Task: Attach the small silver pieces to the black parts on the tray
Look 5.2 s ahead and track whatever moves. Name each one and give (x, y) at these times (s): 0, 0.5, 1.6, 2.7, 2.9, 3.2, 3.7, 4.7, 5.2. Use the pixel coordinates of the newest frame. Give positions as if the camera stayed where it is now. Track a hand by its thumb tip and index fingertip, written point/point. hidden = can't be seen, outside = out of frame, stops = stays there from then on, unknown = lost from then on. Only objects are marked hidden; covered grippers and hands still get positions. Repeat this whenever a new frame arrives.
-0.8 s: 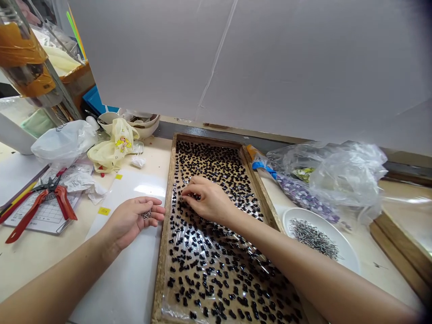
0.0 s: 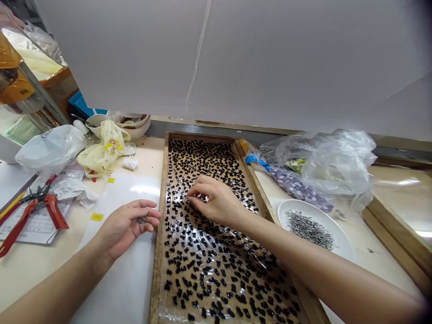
bunch of small silver pieces: (142, 221) (141, 220) (141, 221) (148, 230) (148, 229) (146, 228) (145, 227) (147, 230) (144, 235)
left hand: (151, 212)/(155, 207) (152, 213)/(154, 207) (152, 214)/(155, 209) (158, 220)/(168, 213) (157, 219)/(165, 213) (155, 217)/(162, 214) (155, 214)/(161, 215) (154, 215)/(165, 216) (161, 220)/(165, 220)
right hand: (191, 196)/(188, 200) (173, 194)/(171, 198) (171, 195)/(169, 198) (171, 208)/(167, 213) (184, 195)/(182, 199) (182, 195)/(180, 198) (179, 195)/(177, 198) (160, 217)/(158, 221) (163, 215)/(159, 220)

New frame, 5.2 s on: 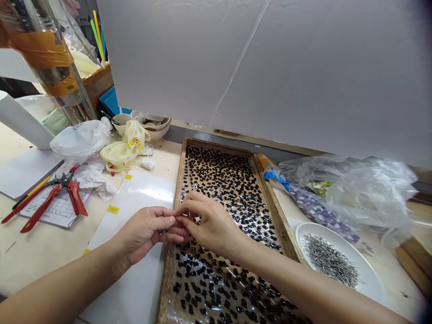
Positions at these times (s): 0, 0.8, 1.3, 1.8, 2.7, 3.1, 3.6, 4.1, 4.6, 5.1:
bunch of small silver pieces: (162, 231) (165, 229) (161, 232) (161, 231) (162, 234) (162, 236) (164, 239) (162, 237) (164, 238) (166, 246)
left hand: (180, 219)/(184, 220) (176, 217)/(183, 218) (176, 216)/(179, 225) (175, 216)/(179, 225) (184, 218)/(177, 232) (185, 221)/(175, 232) (186, 224)/(179, 236) (181, 217)/(181, 235) (182, 218)/(183, 237) (189, 229)/(187, 247)
right hand: (181, 216)/(177, 219) (205, 194)/(202, 198) (200, 193)/(199, 198) (197, 193)/(195, 196) (202, 194)/(201, 198) (191, 209)/(184, 208) (189, 226)/(187, 231) (203, 198)/(201, 204) (199, 199)/(197, 203) (195, 211)/(187, 210)

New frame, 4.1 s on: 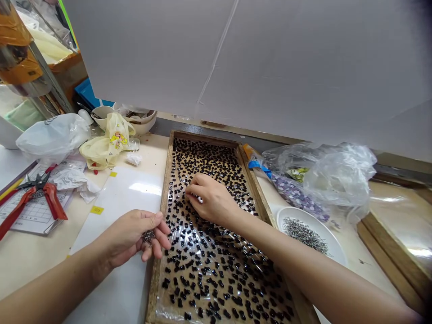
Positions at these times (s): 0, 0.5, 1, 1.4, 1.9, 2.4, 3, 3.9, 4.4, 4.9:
bunch of small silver pieces: (148, 236) (149, 238) (151, 245) (150, 238) (149, 229) (149, 220) (151, 225) (151, 225) (155, 227) (151, 230)
left hand: (166, 213)/(167, 232) (168, 215)/(169, 234) (174, 226)/(173, 244) (180, 243)/(177, 264) (163, 218)/(168, 216) (157, 212)/(162, 207) (159, 210)/(167, 211) (157, 209)/(170, 211) (163, 216)/(170, 212) (163, 217)/(170, 216)
right hand: (189, 192)/(188, 198) (186, 193)/(184, 197) (180, 206)/(173, 206) (174, 237)/(171, 241) (198, 190)/(196, 195) (193, 187)/(191, 191) (192, 190)/(187, 187) (177, 207)/(175, 213) (192, 195)/(192, 200) (193, 194)/(194, 199)

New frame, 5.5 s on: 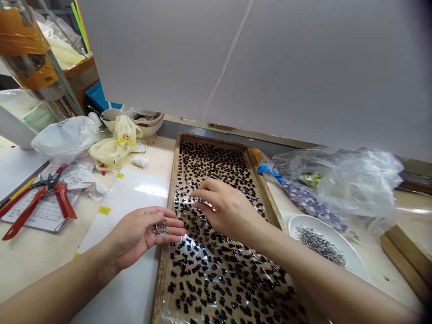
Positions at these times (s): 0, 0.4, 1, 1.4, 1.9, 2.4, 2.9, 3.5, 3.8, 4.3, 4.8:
bunch of small silver pieces: (160, 229) (161, 231) (159, 241) (164, 237) (162, 238) (161, 238) (162, 235) (163, 233) (161, 243) (162, 245) (161, 241)
left hand: (167, 214)/(178, 217) (163, 213)/(177, 214) (176, 227)/(177, 232) (175, 230)/(181, 225) (174, 226)/(180, 224) (174, 223)/(180, 226) (161, 207)/(180, 218) (164, 209)/(180, 220) (177, 229)/(178, 233) stops
right hand: (196, 202)/(192, 203) (170, 220)/(162, 224) (178, 225)/(170, 231) (209, 197)/(205, 200) (203, 195)/(200, 199) (205, 195)/(201, 199) (172, 225)/(163, 227) (177, 223)/(175, 230) (179, 223)/(175, 231) (187, 219)/(187, 226) (216, 190)/(212, 194)

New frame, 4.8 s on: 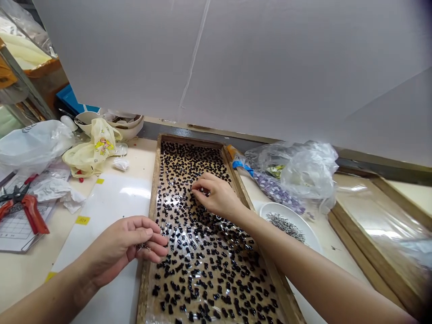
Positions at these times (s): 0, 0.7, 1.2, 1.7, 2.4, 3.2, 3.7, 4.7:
bunch of small silver pieces: (142, 246) (140, 249) (140, 244) (150, 251) (162, 222) (156, 190) (161, 196) (166, 203)
left hand: (157, 231)/(160, 233) (160, 231)/(158, 240) (156, 221)/(159, 236) (161, 224)/(172, 238) (179, 216)/(184, 208) (166, 183)/(171, 177) (170, 189)/(174, 184) (174, 192)/(177, 189)
right hand: (195, 189)/(192, 193) (188, 192)/(185, 196) (190, 193)/(184, 192) (160, 226)/(157, 228) (213, 203)/(213, 209) (188, 197)/(187, 201) (190, 197)/(186, 198) (175, 193)/(176, 197)

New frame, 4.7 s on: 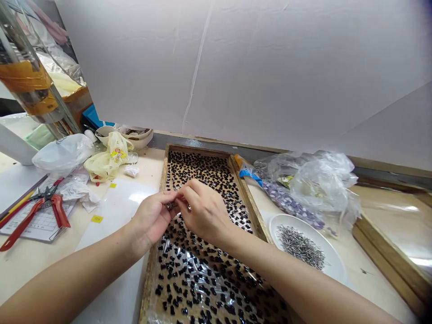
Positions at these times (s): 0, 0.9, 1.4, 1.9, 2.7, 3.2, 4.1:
bunch of small silver pieces: (171, 205) (166, 196) (166, 199) (166, 199) (176, 208) (173, 207) (169, 204)
left hand: (178, 196)/(181, 193) (173, 191)/(176, 184) (175, 191)/(176, 184) (175, 191)/(175, 184) (174, 189)/(186, 193) (187, 207)/(191, 195) (179, 195)/(182, 190)
right hand: (179, 197)/(180, 201) (198, 196)/(196, 200) (190, 203)/(193, 211) (190, 203)/(191, 210) (186, 201)/(182, 204) (196, 197)/(195, 201) (195, 201)/(194, 205)

